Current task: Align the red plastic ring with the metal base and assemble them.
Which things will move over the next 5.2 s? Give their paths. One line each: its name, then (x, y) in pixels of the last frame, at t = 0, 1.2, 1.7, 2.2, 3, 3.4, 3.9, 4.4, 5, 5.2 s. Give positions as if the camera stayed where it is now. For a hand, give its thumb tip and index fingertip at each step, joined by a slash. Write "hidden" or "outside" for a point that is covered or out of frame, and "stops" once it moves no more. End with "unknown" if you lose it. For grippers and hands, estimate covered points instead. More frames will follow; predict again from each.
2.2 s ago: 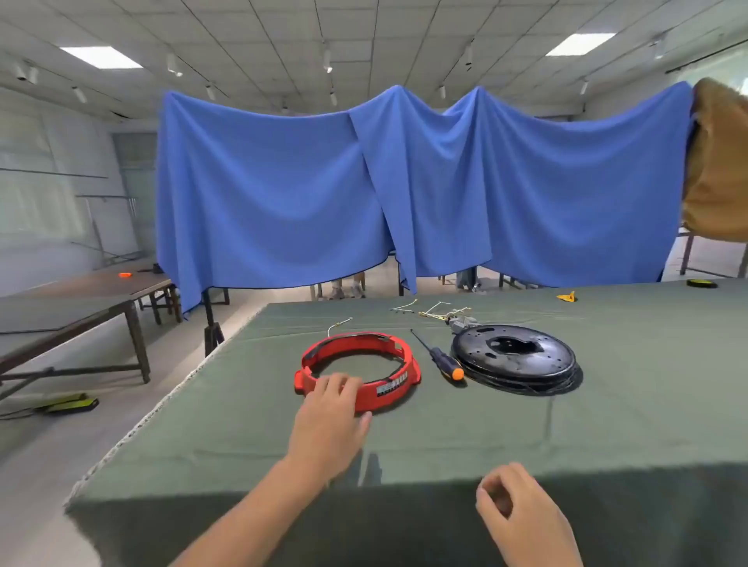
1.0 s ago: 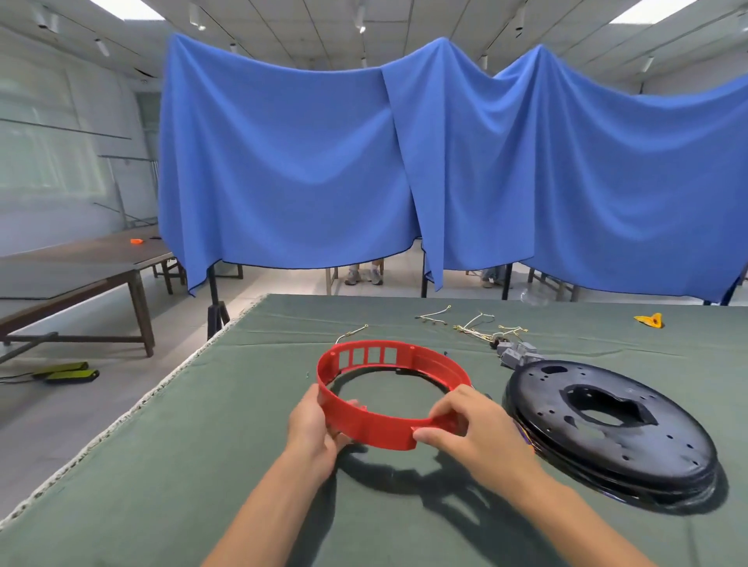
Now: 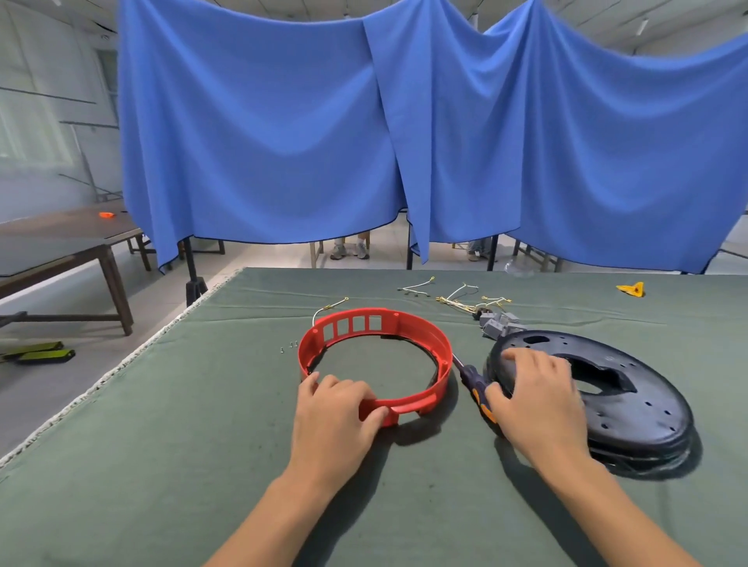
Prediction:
red plastic ring: (375, 365) (381, 367) (381, 367) (381, 367) (382, 363) (386, 361) (381, 353) (384, 350) (379, 350) (376, 348)
round black metal base: (590, 392) (487, 252) (418, 321) (415, 328) (420, 341) (412, 347) (392, 355) stops
left hand: (389, 398)/(377, 398) (367, 315)/(379, 326) (323, 326)/(318, 289) (296, 315)/(300, 302) (298, 347)/(314, 334) (301, 338)/(307, 319) (288, 325)/(319, 327) (312, 358)/(306, 313) (303, 355)/(303, 322) (298, 367)/(300, 324)
right hand: (492, 378)/(503, 359) (569, 220)/(522, 217) (508, 307)/(474, 315) (490, 330)/(482, 335) (490, 339)/(482, 346) (481, 340)/(473, 340) (465, 341)/(457, 345) (463, 335)/(458, 348) (467, 330)/(458, 343) (467, 328)/(457, 342)

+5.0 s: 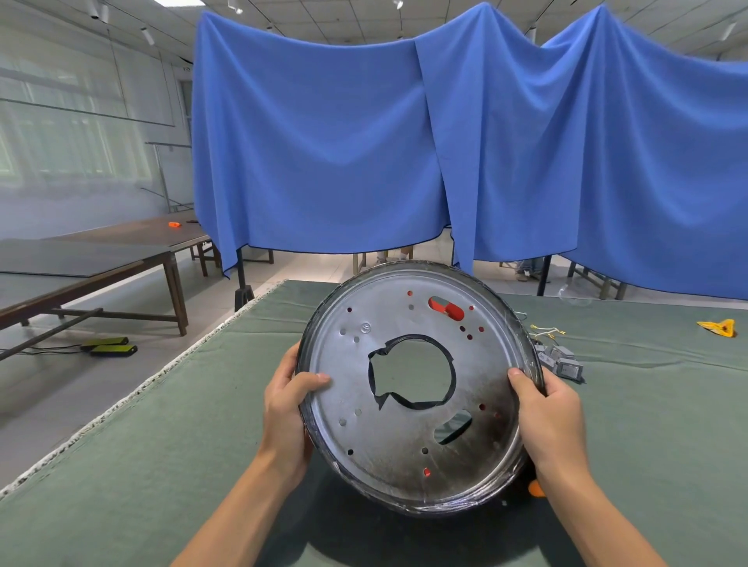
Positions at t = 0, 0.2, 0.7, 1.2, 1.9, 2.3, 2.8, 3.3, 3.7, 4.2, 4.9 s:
red plastic ring: (409, 386) (406, 383) (406, 387) (399, 383) (388, 380) (370, 408) (374, 415) (357, 421) (361, 418) (364, 416) (356, 423)
round black metal base: (421, 387) (419, 387) (417, 389) (411, 385) (417, 402) (403, 397) (408, 405) (451, 385) (408, 389) (402, 395) (397, 406)
left hand: (328, 382)/(332, 345) (322, 395)/(328, 348) (320, 404)/(337, 364) (315, 371)/(330, 353) (317, 361)/(316, 343) (309, 389)/(316, 359) (315, 372)/(319, 367) (285, 352)/(291, 382) (291, 359)/(315, 354) (290, 366)/(318, 359) (288, 369)/(321, 367)
right hand: (512, 368)/(501, 382) (511, 365)/(500, 380) (504, 365)/(496, 372) (497, 363)/(494, 361) (506, 374)/(512, 400) (443, 352)/(441, 356) (348, 365)/(370, 407) (376, 360)/(414, 386) (331, 365)/(373, 388) (331, 355)/(365, 392) (321, 365)/(357, 397)

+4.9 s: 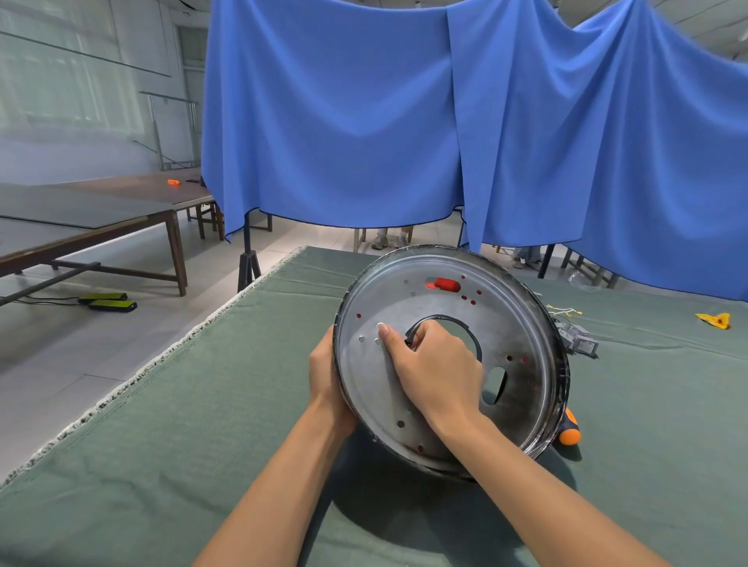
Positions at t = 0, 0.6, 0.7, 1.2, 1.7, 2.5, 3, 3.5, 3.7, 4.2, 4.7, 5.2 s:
round black metal base: (451, 361) (451, 359) (450, 360) (451, 364) (485, 352) (468, 354) (456, 357) (458, 367) (460, 369) (460, 372) stops
left hand: (348, 323)/(381, 323) (347, 321)/(385, 322) (347, 320)/(387, 320) (349, 322)/(387, 325) (357, 310)/(362, 345) (357, 322)/(369, 331) (360, 328)/(397, 325) (353, 333)/(375, 334) stops
right hand: (383, 321)/(411, 352) (382, 323)/(410, 350) (381, 323)/(410, 350) (381, 328)/(411, 357) (414, 312)/(444, 348) (393, 318)/(428, 351) (384, 324)/(420, 355) (382, 333)/(417, 361) (383, 337)/(417, 364) stops

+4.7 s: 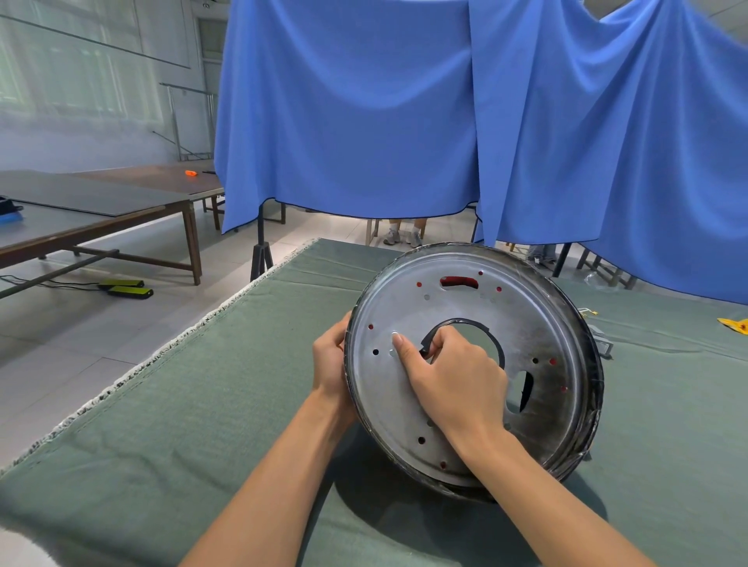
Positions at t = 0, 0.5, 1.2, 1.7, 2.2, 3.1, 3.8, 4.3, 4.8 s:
left hand: (363, 318)/(388, 325) (365, 322)/(386, 328) (364, 320)/(385, 327) (368, 318)/(398, 324) (367, 316)/(388, 325) (368, 318)/(386, 321) (366, 317)/(386, 328) (359, 295)/(404, 301) (356, 294)/(410, 301)

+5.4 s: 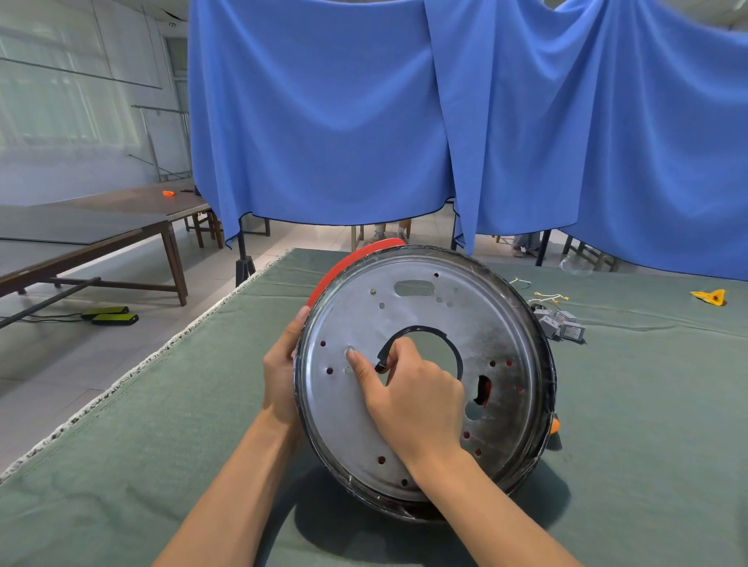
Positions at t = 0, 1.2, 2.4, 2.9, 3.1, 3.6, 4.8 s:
round black metal base: (425, 382) (435, 370) (437, 371) stops
left hand: (311, 308)/(356, 306) (312, 300)/(370, 306) (334, 316)/(331, 333) (336, 309)/(346, 333) (346, 327)/(345, 335) (344, 330)/(348, 327) (343, 336)/(349, 333)
right hand: (348, 353)/(385, 369) (359, 351)/(395, 365) (356, 355)/(398, 370) (360, 350)/(397, 367) (359, 353)/(398, 369) (360, 357)/(400, 372) (371, 343)/(404, 345)

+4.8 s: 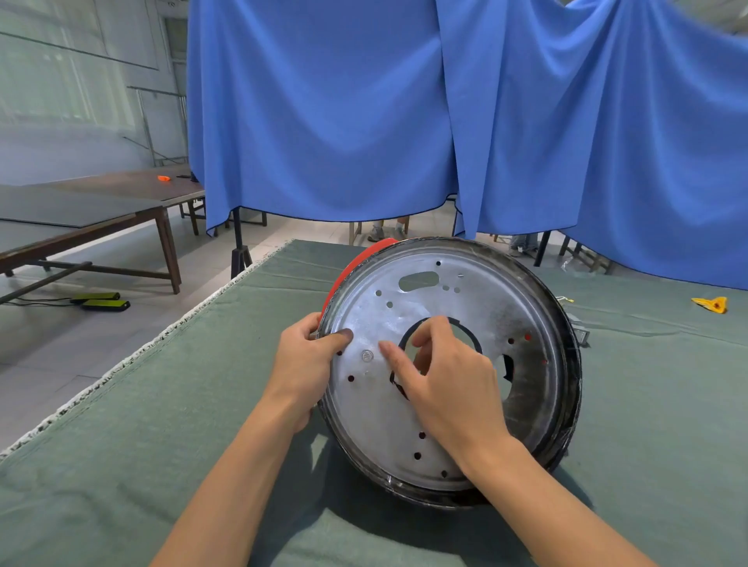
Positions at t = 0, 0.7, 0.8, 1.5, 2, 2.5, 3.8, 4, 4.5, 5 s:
red plastic ring: (425, 350) (431, 351) (429, 353) (430, 348) (441, 351) (437, 352) (442, 361) stops
round black metal base: (450, 371) (452, 379) (451, 381) (452, 382) (460, 369) (458, 376) (459, 376) (462, 377) (460, 381) (463, 383)
left hand: (348, 332)/(355, 330) (351, 335)/(358, 332) (351, 337)/(357, 333) (350, 335)/(359, 323) (353, 332)/(359, 331) (353, 333)/(360, 333) (353, 333)/(350, 347) (355, 333)/(352, 345) (357, 336)/(357, 345) (359, 335)/(360, 343)
right hand: (380, 342)/(412, 344) (474, 272)/(497, 243) (475, 275)/(497, 248) (475, 248)/(502, 252) (475, 230)/(508, 254) (475, 235)/(500, 247) (469, 237)/(497, 247) (470, 237)/(498, 250) (484, 241)/(496, 255) (488, 246)/(494, 262)

